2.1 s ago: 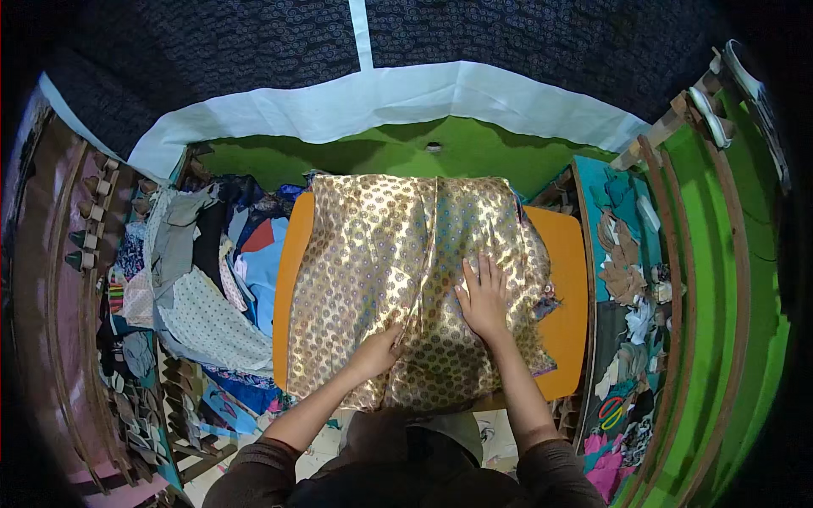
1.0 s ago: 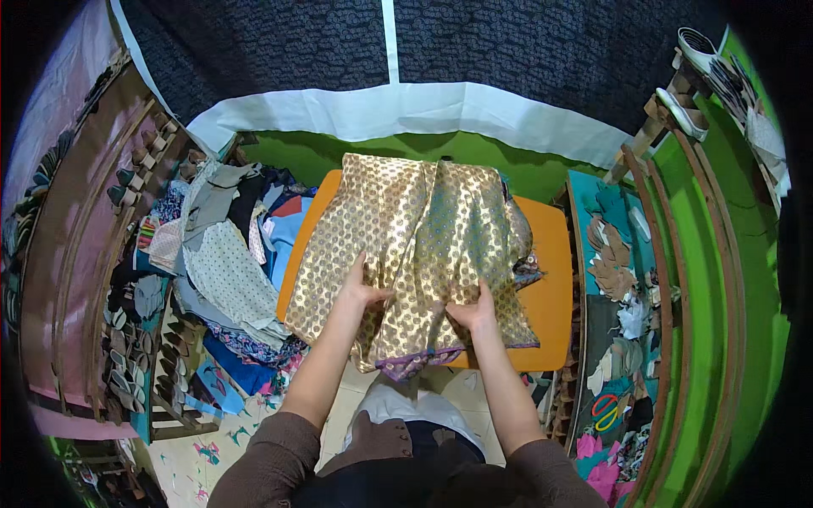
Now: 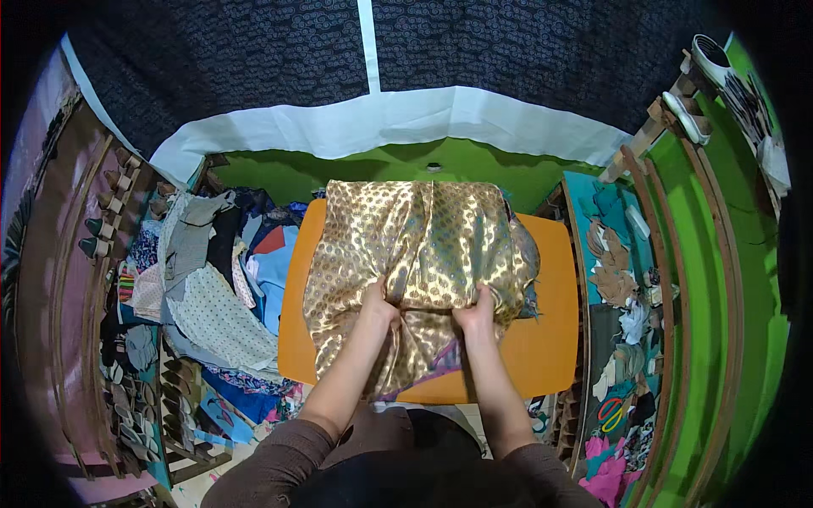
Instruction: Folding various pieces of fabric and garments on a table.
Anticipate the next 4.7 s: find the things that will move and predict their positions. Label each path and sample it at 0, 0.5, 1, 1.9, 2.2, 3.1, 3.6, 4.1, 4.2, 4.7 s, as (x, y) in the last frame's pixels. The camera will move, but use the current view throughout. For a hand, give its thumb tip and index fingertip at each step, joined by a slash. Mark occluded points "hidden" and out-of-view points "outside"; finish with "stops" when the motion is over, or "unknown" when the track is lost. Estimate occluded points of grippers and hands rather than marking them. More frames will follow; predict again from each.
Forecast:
gold patterned fabric: (419, 269) (418, 277) (416, 288) (424, 289) (429, 289) (423, 293) (420, 295) (422, 307) (422, 305) (403, 306)
left hand: (381, 273)/(396, 272) (369, 310)/(383, 302) (332, 314)/(346, 311) (451, 359)/(452, 328) (473, 350)/(482, 330) (494, 362)/(502, 341) (484, 386)/(489, 364) (429, 355)/(416, 345) (417, 350)/(405, 345) (398, 348)/(394, 347)
right hand: (478, 281)/(467, 272) (474, 320)/(465, 307) (515, 342)/(502, 339) (491, 337)/(525, 325) (477, 317)/(510, 313) (490, 306)/(512, 294) (484, 323)/(471, 323) (483, 298)/(481, 276) (470, 287)/(464, 274) (447, 277)/(448, 272)

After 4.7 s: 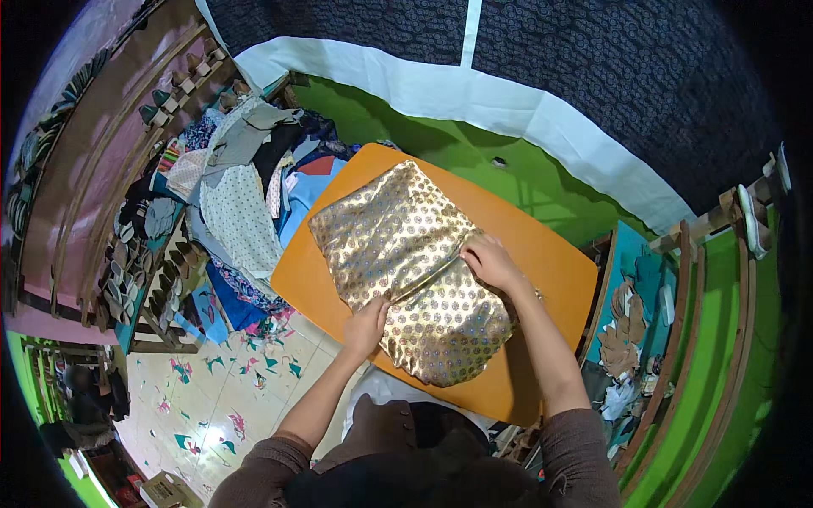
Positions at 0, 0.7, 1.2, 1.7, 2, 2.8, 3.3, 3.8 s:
gold patterned fabric: (409, 269) (424, 281) (427, 292) (424, 283) (420, 282) (478, 364) (499, 412) (566, 497)
left hand: (386, 305)/(384, 304) (376, 298)/(373, 293) (390, 294)/(381, 288) (380, 270)/(391, 275) (382, 261)/(401, 271) (437, 275)/(453, 307) (511, 288)/(514, 323) (678, 414)/(658, 449)
right hand: (462, 261)/(466, 257) (485, 289)/(500, 266) (488, 309)/(500, 295) (471, 306)/(464, 309) (459, 318)/(448, 320) (392, 407)/(419, 397) (415, 425)/(431, 446) outside

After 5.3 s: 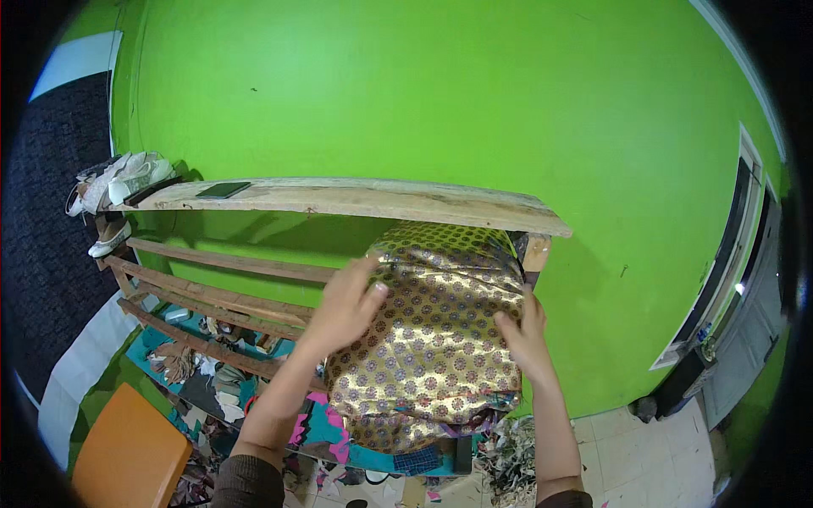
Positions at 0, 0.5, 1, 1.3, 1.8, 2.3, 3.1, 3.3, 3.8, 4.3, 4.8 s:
gold patterned fabric: (432, 333) (422, 329) (430, 314) stops
left hand: (388, 288)/(377, 257) (407, 341)/(400, 305) (263, 443)/(242, 414) outside/(188, 500) unknown
right hand: (497, 312)/(520, 289) (443, 349)/(452, 313) (282, 436)/(272, 405) (210, 504)/(195, 478) unknown

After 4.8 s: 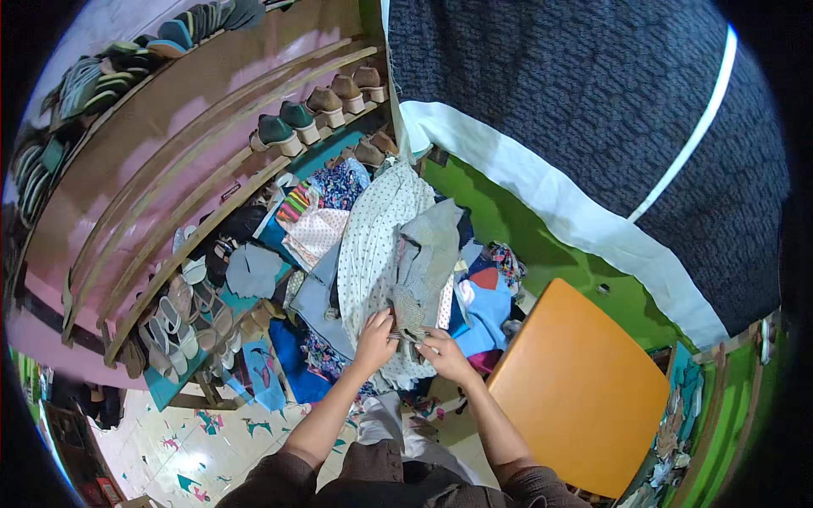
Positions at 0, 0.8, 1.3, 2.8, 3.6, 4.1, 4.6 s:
grey striped fabric: (422, 273) (457, 387) (482, 481) (615, 475) (614, 399) (595, 402) (589, 408)
left hand: (395, 336)/(397, 315) (410, 427)/(402, 404) (515, 507)/(536, 493) (636, 461)/(639, 445) (616, 309)/(624, 296) (571, 405)/(577, 385) (547, 382)/(532, 369)
right hand: (420, 348)/(422, 344) (511, 415)/(500, 410) (564, 492)/(570, 478) (670, 476)/(677, 459) (682, 368)/(693, 354) (612, 414)/(622, 401) (625, 419)/(628, 417)

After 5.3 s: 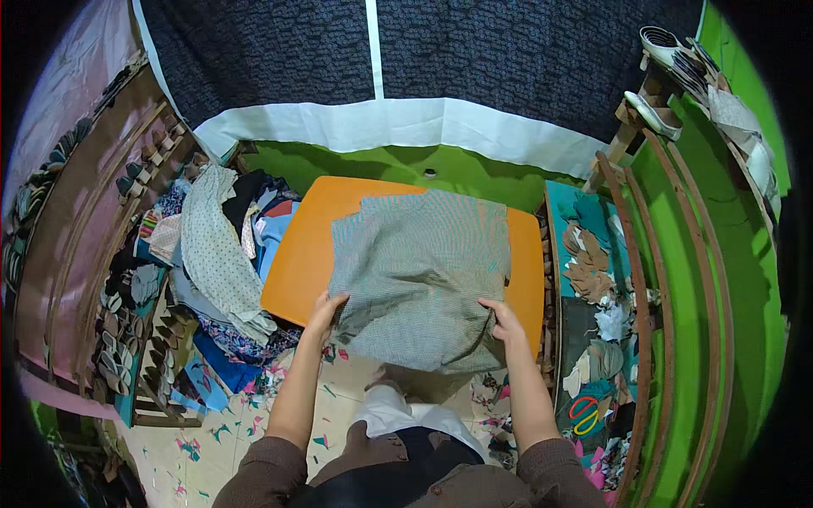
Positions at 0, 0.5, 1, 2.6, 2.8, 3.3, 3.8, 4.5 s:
grey striped fabric: (422, 282) (404, 308) (340, 412) (402, 272) (404, 274) (404, 274) (404, 274) (432, 286)
left hand: (346, 294)/(346, 285) (317, 334)/(316, 326) (237, 356)/(229, 344) (340, 204)/(330, 198) (378, 240)/(380, 224) (325, 231)/(340, 222) (330, 230)/(352, 226) (389, 219)/(392, 212)
right hand: (480, 299)/(474, 297) (486, 343)/(493, 337) (526, 403)/(530, 391) (487, 222)/(495, 219) (414, 241)/(425, 224) (364, 274)/(391, 263) (321, 287)/(334, 262) (409, 321)/(414, 297)

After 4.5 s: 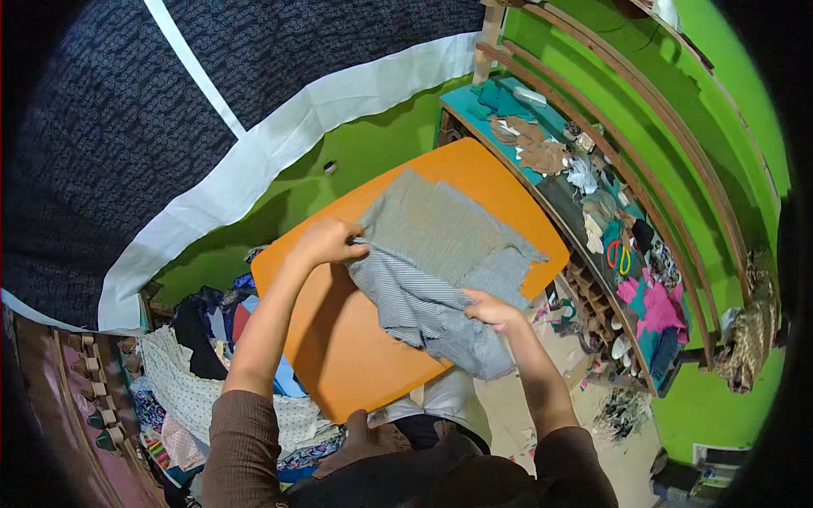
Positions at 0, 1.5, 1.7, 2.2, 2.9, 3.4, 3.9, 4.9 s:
grey striped fabric: (442, 269) (454, 245) (454, 245) (457, 245) (443, 253) (399, 184) (422, 255) (421, 272)
left hand: (364, 250)/(357, 240) (455, 294)/(447, 270) (442, 301)/(438, 281) (447, 298)/(422, 289) (426, 288)/(417, 287) (364, 234)/(354, 220) (407, 312)/(403, 314) (494, 285)/(489, 276)
right hand: (463, 317)/(443, 294) (469, 256)/(465, 236) (479, 273)/(478, 250) (477, 285)/(469, 266) (459, 227)/(460, 211) (450, 150)/(439, 145) (478, 233)/(473, 226) (460, 245)/(453, 252)

